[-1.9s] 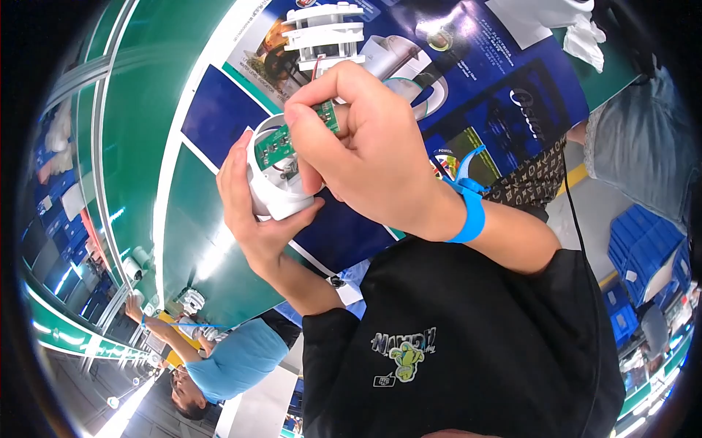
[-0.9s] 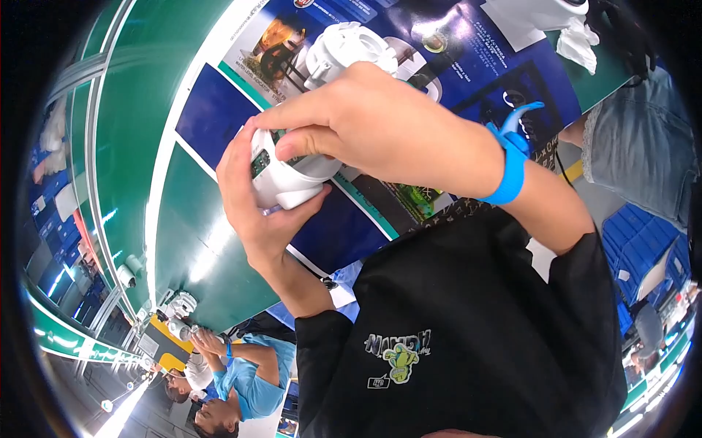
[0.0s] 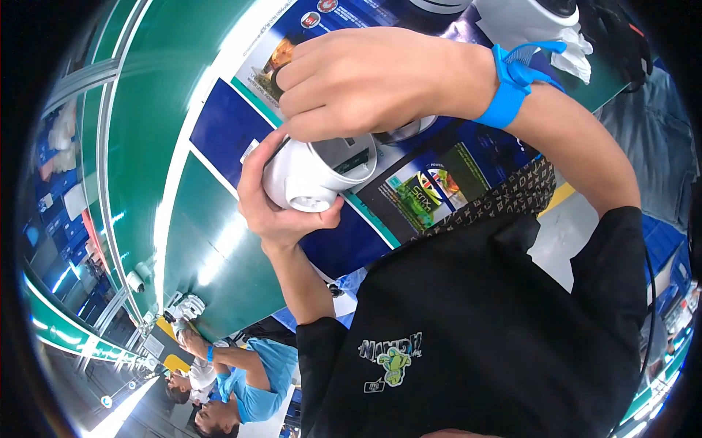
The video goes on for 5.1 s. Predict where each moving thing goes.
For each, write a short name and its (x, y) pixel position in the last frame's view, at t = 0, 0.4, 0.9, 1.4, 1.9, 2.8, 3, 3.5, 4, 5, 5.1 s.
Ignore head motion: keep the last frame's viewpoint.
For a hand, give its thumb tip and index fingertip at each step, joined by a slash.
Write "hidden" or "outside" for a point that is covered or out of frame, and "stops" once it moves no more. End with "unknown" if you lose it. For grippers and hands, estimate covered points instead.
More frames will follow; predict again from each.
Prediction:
white cylindrical housing: (316, 172) (327, 173) (319, 163) (321, 146) (315, 159) (306, 170) (305, 169) (312, 155) (318, 159) (335, 172) (335, 172)
white motor assembly with wires: hidden hidden hidden (371, 74) (357, 83) (329, 96) (324, 97) (340, 69) (381, 88) (413, 115) (412, 116)
long green circuit board: (351, 162) (366, 163) (360, 150) (363, 139) (347, 154) (338, 166) (339, 164) (346, 154) (348, 167) (353, 193) (353, 194)
left hand: (345, 194)/(263, 140) (357, 195)/(259, 138) (350, 187)/(251, 131) (353, 179)/(264, 119) (351, 189)/(268, 130) (337, 192)/(262, 138) (338, 189)/(261, 136) (336, 189)/(268, 129) (330, 194)/(267, 120) (347, 220)/(287, 129) (348, 222)/(288, 131)
right hand: (326, 126)/(309, 116) (329, 128)/(326, 117) (317, 116)/(302, 104) (366, 64)/(346, 31) (349, 118)/(330, 44) (335, 126)/(315, 41) (333, 124)/(317, 49) (349, 114)/(334, 28) (398, 153)/(394, 138) (368, 187)/(361, 195) (367, 189)/(363, 195)

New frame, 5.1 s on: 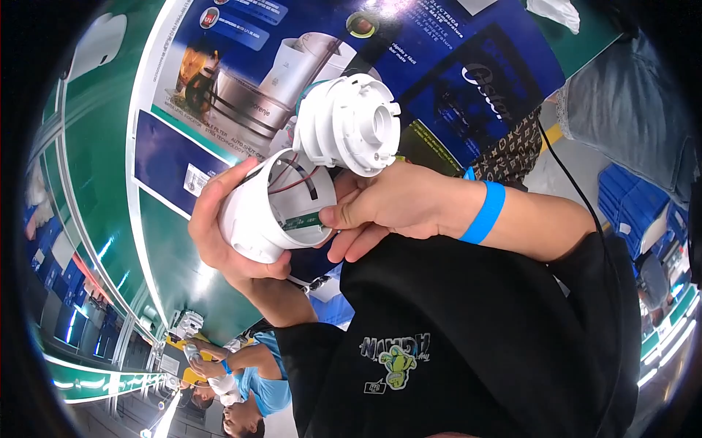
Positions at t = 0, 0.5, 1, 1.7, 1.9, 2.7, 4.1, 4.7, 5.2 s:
white cylindrical housing: (274, 208) (273, 207) (271, 191) (263, 213) (251, 236) (266, 139) (307, 174) (263, 187) (270, 187)
white motor assembly with wires: (348, 125) (351, 122) (354, 115) (322, 184) (287, 206) (286, 65) (229, 217) (221, 244) (215, 272)
long green circuit board: (302, 221) (305, 218) (312, 196) hidden hidden hidden hidden hidden hidden
white motor assembly with wires: hidden hidden hidden hidden hidden (86, 89) (182, 55) stops
left hand: (302, 257)/(209, 177) (298, 250)/(215, 170) (301, 228)/(208, 161) (312, 233)/(211, 177) (316, 238)/(217, 180) (103, 82)/(76, 135) (322, 294)/(136, 148) (344, 318)/(121, 231) (275, 288)/(164, 271)
right hand: (315, 216)/(314, 216) (314, 215)/(315, 215) (386, 177)/(392, 61) (356, 238)/(286, 107) (317, 249)/(215, 140) (302, 194)/(235, 74) (291, 203)/(187, 91) (278, 213)/(203, 141) (282, 223)/(206, 141)

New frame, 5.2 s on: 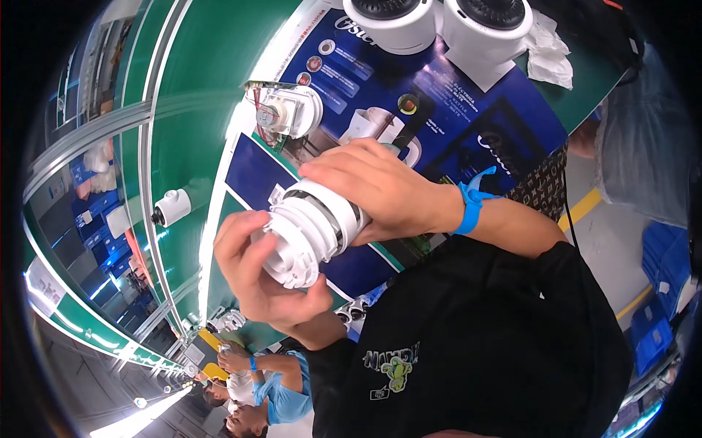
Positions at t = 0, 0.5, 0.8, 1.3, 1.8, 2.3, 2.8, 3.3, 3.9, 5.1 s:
white cylindrical housing: (338, 208) (346, 210) (354, 213) (355, 221) (350, 199) (329, 210) (343, 222) (361, 224) (364, 225) (361, 208)
white motor assembly with wires: (296, 241) (310, 227) (321, 226) (329, 236) (320, 219) (285, 237) (316, 242) (343, 251) (331, 274) (352, 262)
left hand: (327, 266)/(270, 227) (349, 244)/(308, 221) (359, 245)/(331, 221) (367, 255)/(303, 210) (363, 223)/(284, 171) (315, 264)/(254, 196) (334, 258)/(293, 213) (363, 261)/(312, 222) (356, 286)/(299, 239) (394, 277)/(332, 227)
right hand: (341, 237)/(307, 171) (348, 237)/(310, 177) (346, 241)/(312, 180) (347, 242)/(316, 195) (357, 229)/(317, 168) (345, 223)/(308, 185) (360, 225)/(334, 195) (376, 250)/(345, 199) (375, 259)/(355, 201) (401, 259)/(392, 226)

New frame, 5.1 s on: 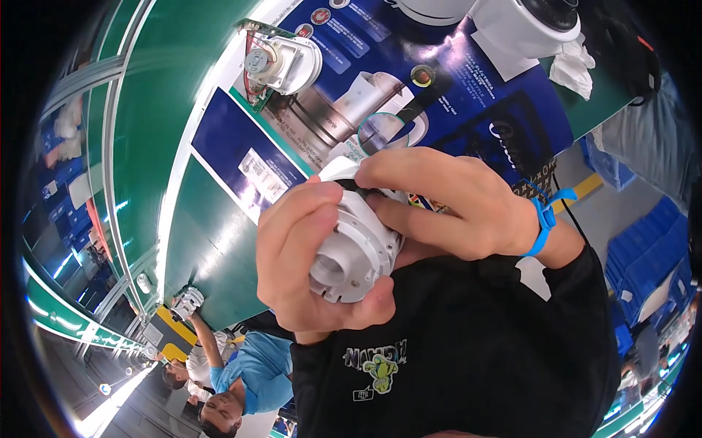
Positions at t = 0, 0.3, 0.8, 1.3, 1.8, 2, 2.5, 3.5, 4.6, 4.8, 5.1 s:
white cylindrical housing: (356, 184) (348, 180) (343, 192) (342, 201) (347, 225) (362, 234) (354, 216) (283, 205) (162, 72) (139, 101) (139, 101)
white motor assembly with wires: (349, 250) (346, 242) (344, 245) (328, 261) (330, 269) (340, 271) (326, 256) (239, 216) hidden hidden hidden
white cylindrical housing: (434, 9) (434, 9) (434, 9) (434, 9) (434, 9) (434, 9) (434, 9) (434, 9) (434, 9) (434, 9) outside
left hand: (395, 270)/(328, 204) (386, 264)/(302, 200) (370, 252)/(321, 202) (348, 266)/(306, 221) (356, 282)/(318, 240) (366, 280)/(325, 239) (371, 264)/(307, 209) (300, 248)/(213, 185) (156, 44)/(156, 55) (119, 65)/(115, 73) (127, 110)/(100, 108)
right hand: (398, 247)/(395, 209) (395, 248)/(388, 204) (397, 245)/(385, 216) (395, 234)/(381, 221) (399, 268)/(362, 219) (385, 276)/(338, 198) (376, 248)/(325, 187) (299, 259)/(266, 141) (376, 177)/(367, 158) (386, 166)/(376, 150) outside

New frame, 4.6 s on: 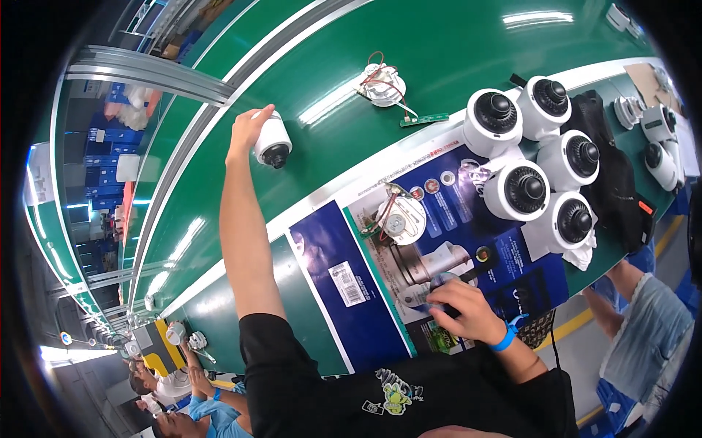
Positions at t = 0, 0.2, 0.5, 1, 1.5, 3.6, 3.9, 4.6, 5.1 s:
white cylindrical housing: (271, 140) (240, 281) stops
white cylindrical housing: (516, 188) (516, 188) (514, 184) (430, 324) (317, 287) (339, 303) (342, 315) (345, 299) (361, 319)
long green circuit board: hidden hidden hidden hidden hidden hidden (384, 280) (416, 294) (426, 305)
left hand: (271, 107)/(264, 114) (236, 107)/(226, 107) (264, 185)/(231, 158) (362, 349)/(434, 299) (348, 306)/(290, 280) (340, 326)/(322, 294) (334, 344)/(333, 297) (350, 328)/(338, 287) (362, 344)/(361, 301)
right hand: (433, 311)/(432, 299) (449, 313)/(451, 306) (505, 209)/(526, 166) (435, 367)/(426, 382) (429, 257)/(421, 256) (401, 301)/(393, 300) (413, 292)/(398, 273) (426, 290)/(422, 279) (424, 303)/(428, 298)

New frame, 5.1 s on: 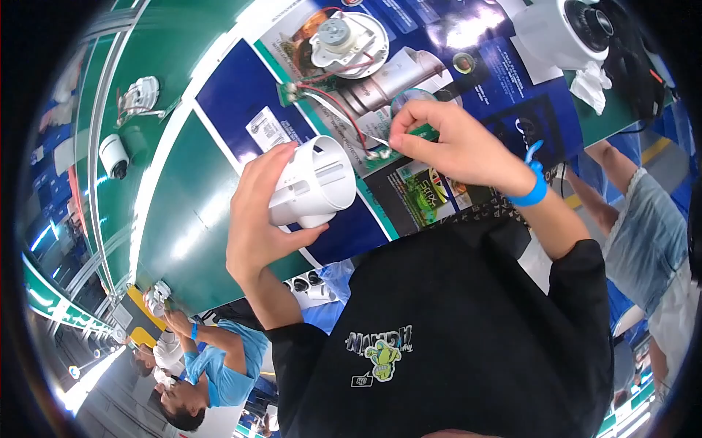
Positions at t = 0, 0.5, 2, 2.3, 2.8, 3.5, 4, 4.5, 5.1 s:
white cylindrical housing: (309, 184) (309, 179) (320, 167) (323, 163) (324, 161) (309, 160) (304, 154) (305, 156) (285, 156)
long green circuit board: (397, 145) (381, 148) (344, 151) (348, 150) (336, 153) (327, 150) (321, 148) hidden hidden
small green circuit board: (294, 93) (294, 93) (294, 93) (294, 93) (294, 93) (294, 93) (313, 85) (361, 124) (347, 117)
left hand: (316, 222)/(296, 148) (313, 219)/(285, 143) (327, 200)/(301, 128) (333, 199)/(303, 124) (331, 196)/(305, 123) (315, 196)/(290, 123) (311, 193)/(279, 118) (315, 193)/(278, 118) (294, 199)/(261, 115)
right hand: (393, 140)/(399, 136) (374, 150)/(375, 141) (341, 152)/(344, 107) (368, 137)/(352, 126) (344, 147)/(355, 155) (340, 150)/(351, 149) (335, 102)/(335, 88) (374, 135)/(378, 143) (351, 133)/(361, 149)

